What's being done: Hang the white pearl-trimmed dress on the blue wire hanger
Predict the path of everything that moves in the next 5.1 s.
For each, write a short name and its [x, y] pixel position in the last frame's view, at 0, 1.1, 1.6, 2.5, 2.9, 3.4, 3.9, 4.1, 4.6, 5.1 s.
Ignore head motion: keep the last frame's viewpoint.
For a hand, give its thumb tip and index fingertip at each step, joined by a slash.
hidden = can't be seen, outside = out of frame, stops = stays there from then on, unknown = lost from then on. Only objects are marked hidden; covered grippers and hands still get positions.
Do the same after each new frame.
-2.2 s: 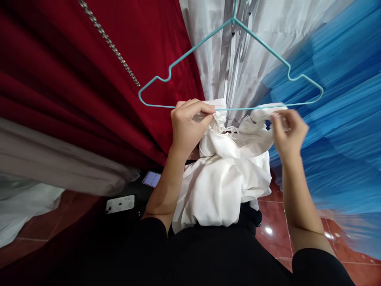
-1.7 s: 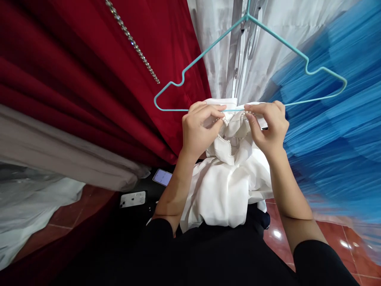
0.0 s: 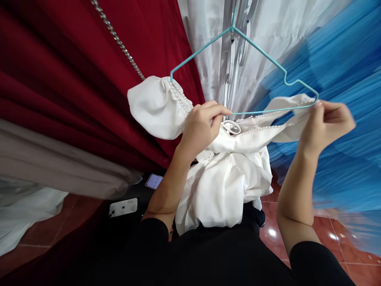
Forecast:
left hand: [219, 114]/[233, 118] [183, 90]/[175, 74] [117, 84]/[124, 81] [209, 113]/[218, 110] [210, 116]/[216, 119] [206, 115]/[216, 117] [207, 115]/[217, 117] [212, 117]/[221, 119] [209, 136]/[215, 135] [142, 87]/[129, 93]
right hand: [317, 103]/[316, 104] [222, 117]/[215, 114] [231, 120]/[221, 116] [230, 122]/[222, 116] [289, 85]/[288, 78] [295, 80]/[296, 75] [296, 113]/[297, 109] [272, 123]/[270, 121] [242, 110]/[239, 110] [248, 115]/[244, 113]

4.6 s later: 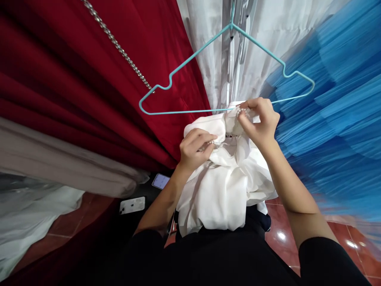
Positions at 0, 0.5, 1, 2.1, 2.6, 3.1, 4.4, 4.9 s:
white pearl-trimmed dress: [226, 171] [221, 170] [223, 170] [228, 166] [226, 168] [225, 163] [227, 173] [232, 169]
left hand: [210, 138]/[216, 137] [144, 92]/[132, 98] [177, 90]/[172, 68] [222, 116]/[235, 120] [222, 116]/[235, 119] [192, 95]/[191, 81] [219, 120]/[226, 117] [219, 121]/[222, 124]
right hand: [243, 111]/[241, 110] [249, 115]/[245, 114] [251, 116]/[248, 117] [325, 83]/[322, 75] [245, 102]/[246, 95] [228, 117]/[221, 115] [242, 117]/[237, 112] [290, 89]/[292, 77]

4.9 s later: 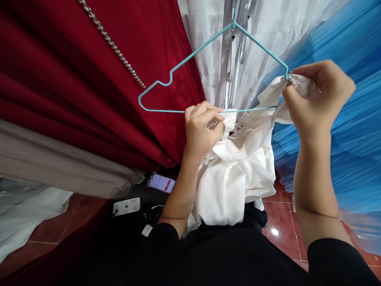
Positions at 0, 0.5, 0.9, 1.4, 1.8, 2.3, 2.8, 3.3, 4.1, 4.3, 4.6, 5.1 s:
white pearl-trimmed dress: [232, 167] [232, 166] [230, 165] [231, 168] [222, 168] [217, 168] [221, 167] [227, 161] [225, 163] stops
left hand: [218, 119]/[223, 122] [214, 117]/[218, 119] [215, 117]/[219, 118] [220, 117]/[224, 120] [191, 137]/[190, 136] [143, 71]/[134, 83] [229, 116]/[243, 115] [223, 115]/[240, 115] [223, 116]/[235, 118] [209, 109]/[221, 107] [163, 89]/[166, 76] [160, 118]/[157, 114]
right hand: [287, 89]/[289, 78] [320, 85]/[324, 75] [308, 113]/[309, 107] [244, 117]/[237, 114] [248, 112]/[241, 111] [250, 114]/[244, 113] [250, 116]/[243, 116] [326, 105]/[341, 98] [230, 118]/[224, 109] [232, 117]/[225, 111] [227, 118]/[221, 113] [228, 119]/[218, 113]

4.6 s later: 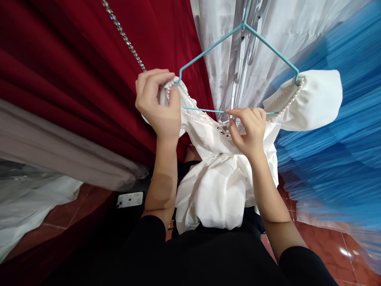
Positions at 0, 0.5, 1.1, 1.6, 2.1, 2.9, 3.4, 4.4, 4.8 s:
white pearl-trimmed dress: [225, 163] [225, 165] [229, 169] [233, 168] [230, 168] [222, 167] [222, 169] [229, 164] [229, 162]
left hand: [170, 89]/[174, 76] [166, 116]/[164, 112] [220, 117]/[226, 112] [217, 115]/[223, 117] [224, 115]/[231, 116] [143, 96]/[133, 92] [216, 98]/[208, 73] [229, 117]/[247, 115] [227, 117]/[245, 117]
right hand: [231, 119]/[225, 115] [232, 121]/[223, 114] [259, 111]/[258, 96] [338, 83]/[334, 70] [250, 124]/[247, 124] [247, 118]/[242, 117] [247, 119]/[243, 120] [340, 100]/[349, 95] [348, 87]/[360, 84]

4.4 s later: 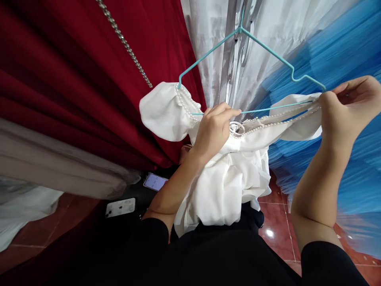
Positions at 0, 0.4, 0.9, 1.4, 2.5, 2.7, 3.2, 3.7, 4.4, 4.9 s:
left hand: [225, 117]/[242, 114] [223, 116]/[240, 116] [221, 115]/[236, 117] [178, 90]/[172, 84] [212, 115]/[220, 112] [213, 114]/[223, 111] [209, 113]/[220, 113] [210, 115]/[224, 113] [143, 117]/[140, 111] [191, 79]/[182, 64]
right hand: [324, 99]/[331, 95] [330, 88]/[340, 85] [238, 113]/[235, 111] [230, 114]/[225, 113] [243, 112]/[239, 105] [281, 91]/[300, 70] [335, 84]/[340, 74] [250, 129]/[247, 125] [245, 116]/[243, 115] [244, 119]/[242, 117]

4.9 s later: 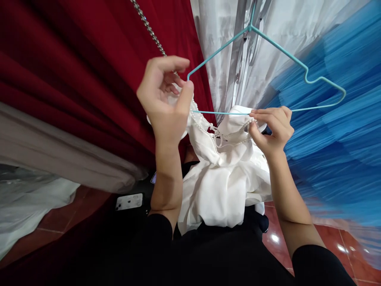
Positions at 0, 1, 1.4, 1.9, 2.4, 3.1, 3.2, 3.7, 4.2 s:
white pearl-trimmed dress: [225, 167] [232, 164] [232, 164] [228, 163] [226, 163] [229, 169] [230, 169] [235, 166] [234, 169]
left hand: [198, 79]/[190, 64] [225, 118]/[238, 120] [225, 115]/[237, 116] [191, 102]/[196, 98] [139, 77]/[140, 68] [225, 117]/[231, 118] [224, 116]/[230, 119] [222, 115]/[226, 116] [226, 115]/[232, 115]
right hand: [251, 119]/[249, 118] [359, 81]/[359, 79] [297, 85]/[298, 87] [240, 119]/[234, 112] [242, 118]/[234, 112] [239, 122]/[231, 115] [250, 120]/[243, 112] [317, 81]/[315, 77] [267, 136]/[264, 133]

